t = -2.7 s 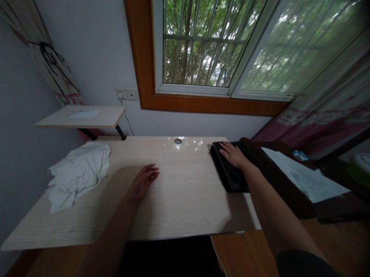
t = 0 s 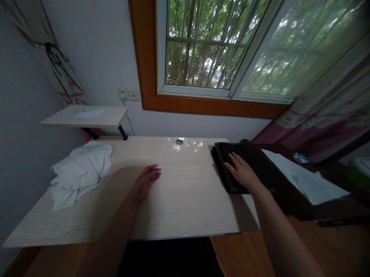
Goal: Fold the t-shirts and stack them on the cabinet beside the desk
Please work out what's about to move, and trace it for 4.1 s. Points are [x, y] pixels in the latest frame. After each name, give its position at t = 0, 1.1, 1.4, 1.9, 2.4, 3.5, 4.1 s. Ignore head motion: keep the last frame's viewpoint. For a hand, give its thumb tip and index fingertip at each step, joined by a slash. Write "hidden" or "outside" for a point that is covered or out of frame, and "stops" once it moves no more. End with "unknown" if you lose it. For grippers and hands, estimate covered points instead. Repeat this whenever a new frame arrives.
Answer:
white t-shirt: [88, 162] [88, 162] [88, 162] [88, 162] [91, 160] [104, 159] [141, 179]
second white t-shirt: [68, 188] [68, 188] [68, 188] [68, 188] [68, 188] [68, 188] [89, 174]
left hand: [155, 172]/[157, 166] [154, 172]/[155, 166] [154, 172]/[155, 167] [142, 168]/[143, 163] [92, 166]/[78, 163] [150, 169]/[153, 165] [195, 194]/[203, 194]
right hand: [226, 164]/[229, 155] [189, 176]/[186, 169] [189, 176]/[186, 169] [189, 176]/[186, 170] [189, 176]/[186, 170] [189, 177]/[185, 168] [180, 189]/[176, 179]

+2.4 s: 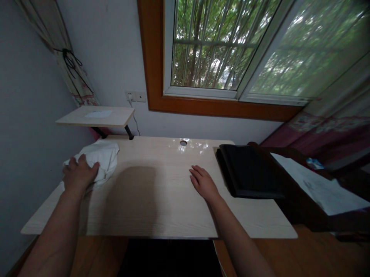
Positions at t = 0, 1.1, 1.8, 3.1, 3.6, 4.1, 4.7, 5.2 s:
white t-shirt: [99, 158] [111, 157] [145, 177] hidden hidden [168, 177] [161, 176] [169, 171]
second white t-shirt: [78, 183] [78, 183] [98, 170] [121, 162] [94, 166] [78, 171] [89, 170] [89, 170]
left hand: [100, 163]/[87, 160] [154, 168]/[157, 164] [197, 195]/[206, 195] [115, 169]/[110, 159] [83, 173]/[84, 167] [102, 173]/[100, 161] [109, 167]/[106, 158] [164, 194]/[166, 184]
right hand: [192, 177]/[189, 171] [192, 178]/[189, 169] [183, 190]/[179, 180] unknown

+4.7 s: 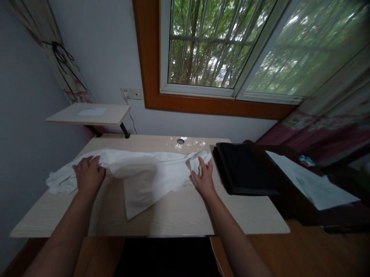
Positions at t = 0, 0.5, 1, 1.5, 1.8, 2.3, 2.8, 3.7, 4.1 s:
white t-shirt: [157, 175] [165, 170] [167, 172] [170, 177] [170, 177] [167, 170] [165, 166] [160, 170] [162, 170]
left hand: [103, 166]/[101, 157] [160, 193]/[162, 183] [137, 165]/[138, 165] [145, 156]/[146, 152] [152, 165]/[151, 157] [170, 199]/[172, 194] [159, 176]/[162, 177] [150, 166]/[151, 167] [149, 165]/[149, 169]
right hand: [193, 172]/[200, 158] [207, 168]/[216, 158] [211, 165]/[221, 158] [205, 168]/[211, 158] [207, 168]/[210, 159] [208, 168]/[208, 161] [210, 172]/[206, 163] [194, 173]/[193, 169] [204, 168]/[205, 169]

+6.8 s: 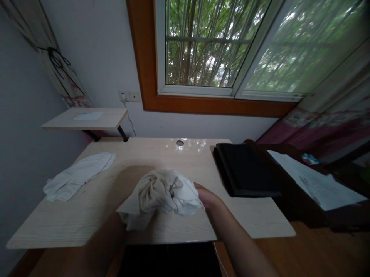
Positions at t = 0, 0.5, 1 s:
right hand: [183, 189]/[181, 192] [214, 171]/[209, 165] [217, 162]/[216, 155]

